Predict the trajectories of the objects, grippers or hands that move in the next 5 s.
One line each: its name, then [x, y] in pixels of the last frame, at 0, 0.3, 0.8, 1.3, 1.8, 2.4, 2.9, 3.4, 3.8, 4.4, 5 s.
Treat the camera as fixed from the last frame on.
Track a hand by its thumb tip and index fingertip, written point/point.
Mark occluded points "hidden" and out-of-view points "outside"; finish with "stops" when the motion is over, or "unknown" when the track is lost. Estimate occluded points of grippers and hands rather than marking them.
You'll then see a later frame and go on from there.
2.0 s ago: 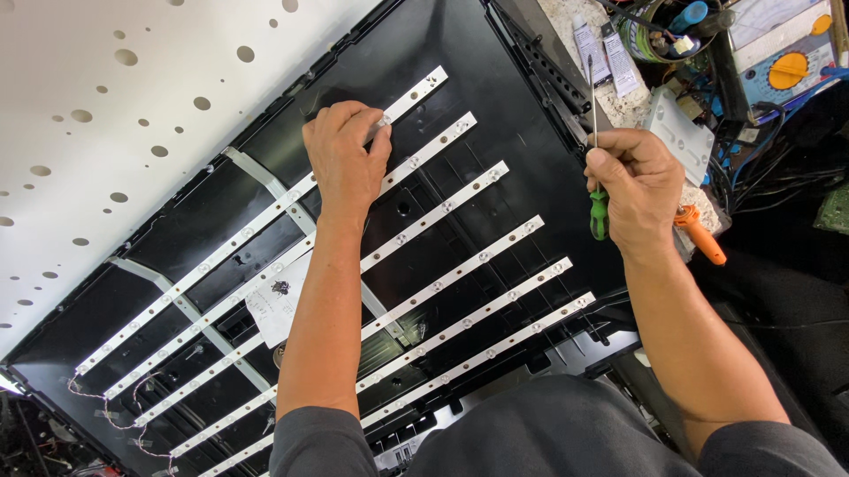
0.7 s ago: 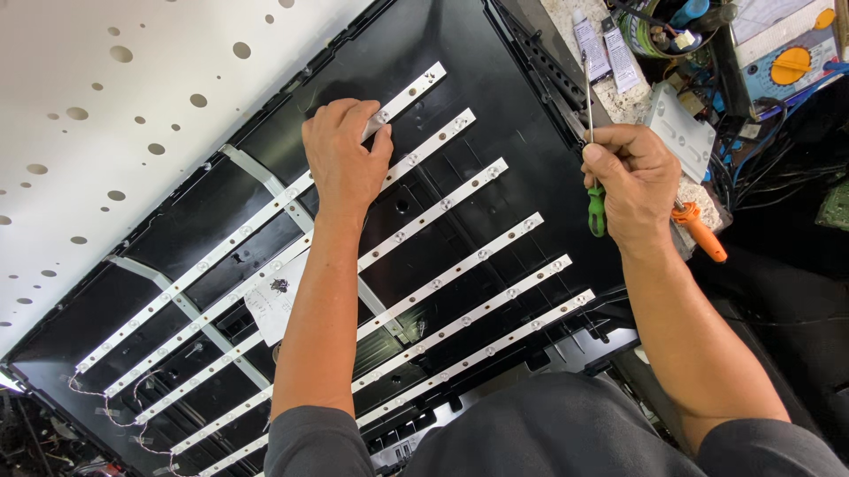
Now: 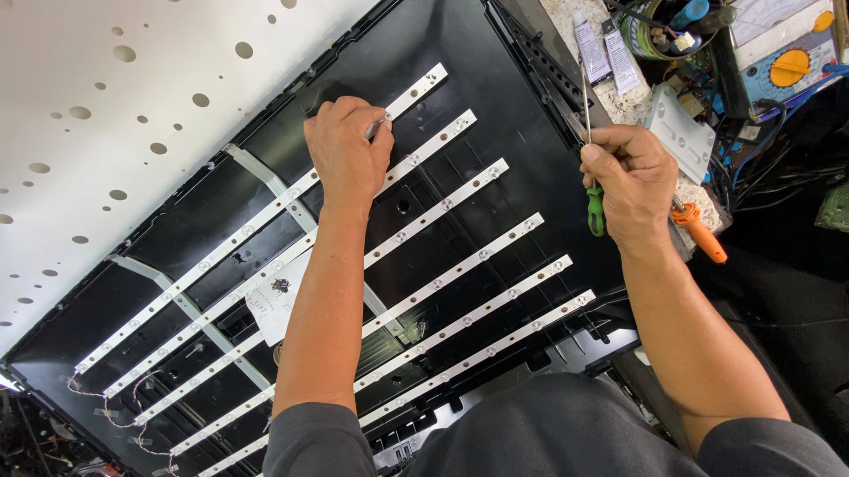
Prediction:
green-handled screwdriver: [592, 163] [591, 161] [592, 165] [621, 162] [609, 165] [595, 158] stops
small clear LED lens: hidden hidden hidden hidden hidden hidden hidden [428, 109] [433, 102] [423, 78] [429, 75]
left hand: [386, 122]/[382, 118] [386, 120]/[382, 116] [372, 166]/[360, 158] [269, 362]/[276, 364] [305, 339]/[296, 339] [301, 345]/[295, 350] [369, 181]/[365, 171] [433, 116]/[432, 102] [434, 106]/[438, 92] [423, 85]/[428, 65] [430, 86]/[436, 65]
right hand: [587, 144]/[591, 134] [587, 143]/[591, 132] [588, 145]/[591, 136] [618, 123]/[617, 105] [608, 132]/[612, 127] [589, 141]/[594, 130] [590, 139]/[593, 129] [589, 141]/[592, 130] [591, 141]/[593, 130] [593, 140]/[592, 138] [593, 141]/[593, 139]

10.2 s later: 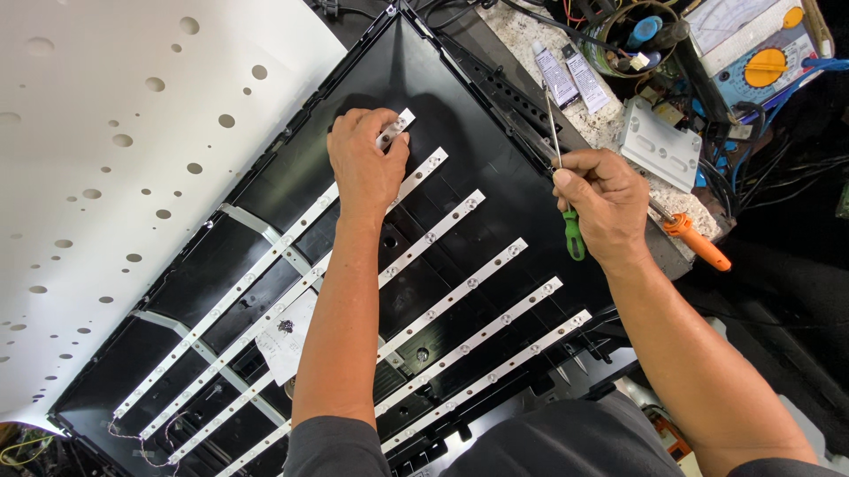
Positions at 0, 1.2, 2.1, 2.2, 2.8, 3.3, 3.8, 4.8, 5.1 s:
green-handled screwdriver: [562, 182] [561, 180] [562, 180] [562, 179] [569, 186] [480, 382] [445, 395] [368, 425] [498, 449]
white paper slip with a dark glue blob: [285, 338] [285, 338] [285, 338] [285, 338] [285, 338] [285, 338] [285, 338] [295, 396] [428, 441]
left hand: [403, 137]/[394, 121] [406, 131]/[399, 123] [403, 130]/[399, 120] [402, 132]/[397, 120] [343, 180]/[350, 184] [260, 412]/[259, 421] outside outside outside
right hand: [560, 170]/[562, 160] [559, 170]/[561, 160] [559, 171]/[561, 158] [558, 171]/[560, 157] [566, 176]/[567, 166] [487, 386]/[475, 379] [376, 393]/[375, 382] [343, 415]/[342, 422] [471, 447]/[474, 440]

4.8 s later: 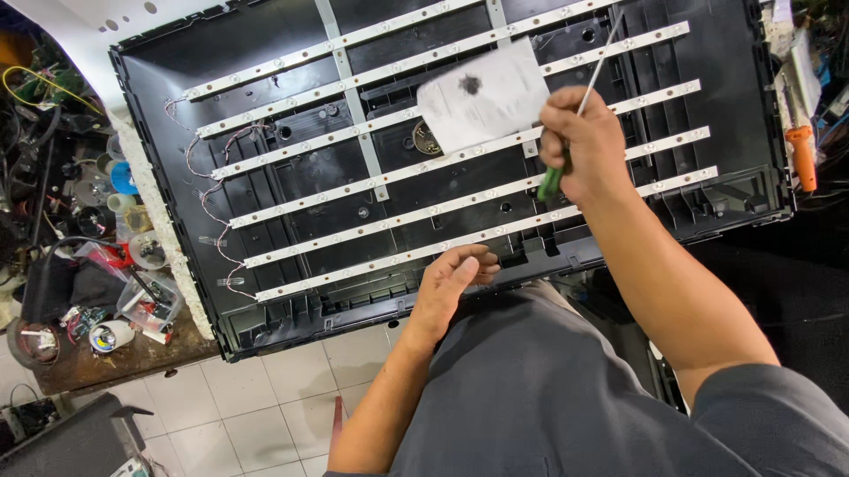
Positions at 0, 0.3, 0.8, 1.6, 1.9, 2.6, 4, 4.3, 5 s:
green-handled screwdriver: [574, 122] [657, 208] [648, 265] [574, 294] [579, 311] [646, 294] [676, 155] [660, 120] [651, 101]
white paper slip with a dark glue blob: [483, 97] [558, 213] [566, 252] [513, 272] [513, 287] [567, 280] [588, 146] [580, 113] [573, 100]
left hand: [474, 260]/[489, 250] [543, 307]/[538, 282] [515, 308]/[517, 307] [368, 35]/[367, 26] [390, 35]/[386, 26] [477, 121]/[476, 108] [521, 80]/[517, 75] [530, 74]/[516, 78] [513, 50]/[515, 54]
right hand: [543, 114]/[555, 107] [621, 209]/[631, 199] [622, 260]/[630, 253] [562, 295]/[567, 288] [562, 312]/[569, 305] [626, 298]/[632, 293] [642, 153]/[652, 148] [631, 115]/[641, 107] [626, 107]/[626, 101]

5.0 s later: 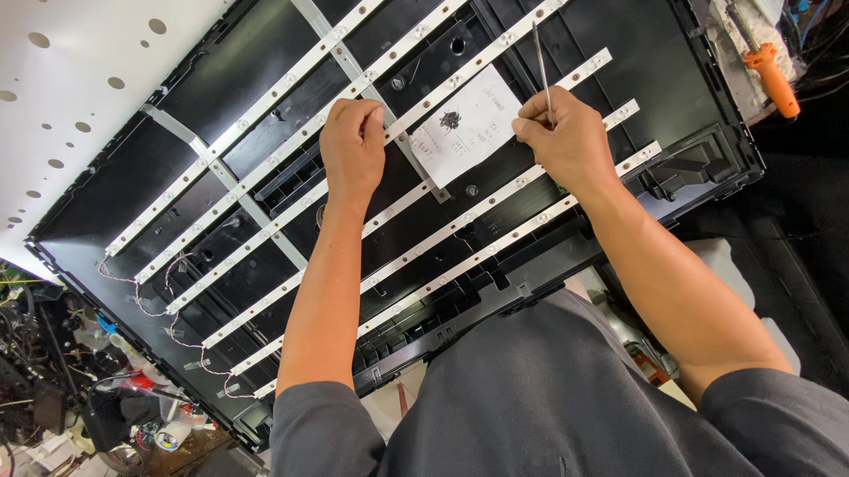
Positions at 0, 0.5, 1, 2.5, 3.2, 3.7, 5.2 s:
green-handled screwdriver: [549, 106] [453, 119] [401, 113] hidden hidden [765, 80] [765, 80]
left hand: [374, 108]/[381, 108] [387, 163]/[390, 156] [394, 169]/[398, 154] [406, 129]/[384, 141] [391, 128]/[390, 137] [390, 126]/[386, 133] [390, 119]/[389, 124]
right hand: [523, 122]/[523, 113] [455, 134]/[460, 135] [411, 120]/[422, 124] [764, 47]/[774, 35] [725, 69]/[740, 47] [716, 76]/[733, 50] [714, 79]/[729, 57]

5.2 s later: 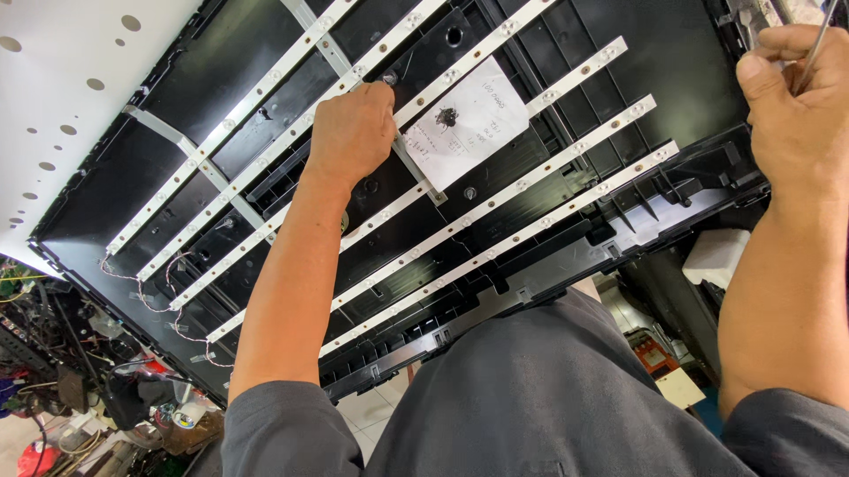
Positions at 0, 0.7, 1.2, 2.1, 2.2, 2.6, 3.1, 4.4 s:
green-handled screwdriver: [809, 66] [803, 71] [796, 69] [551, 151] [520, 151] [513, 141] [513, 149] [455, 143]
left hand: [382, 109]/[382, 115] [385, 119]/[392, 129] [379, 111]/[382, 121] [387, 151]/[397, 127] [387, 146]/[394, 125] [441, 143]/[422, 124] [447, 144]/[427, 122] [402, 160]/[378, 132]
right hand: [748, 65]/[768, 37] [745, 67]/[765, 40] [740, 69]/[759, 40] [555, 155]/[535, 139] [539, 154]/[516, 142] [527, 144]/[500, 137] [525, 149]/[508, 144] [465, 148]/[448, 140]

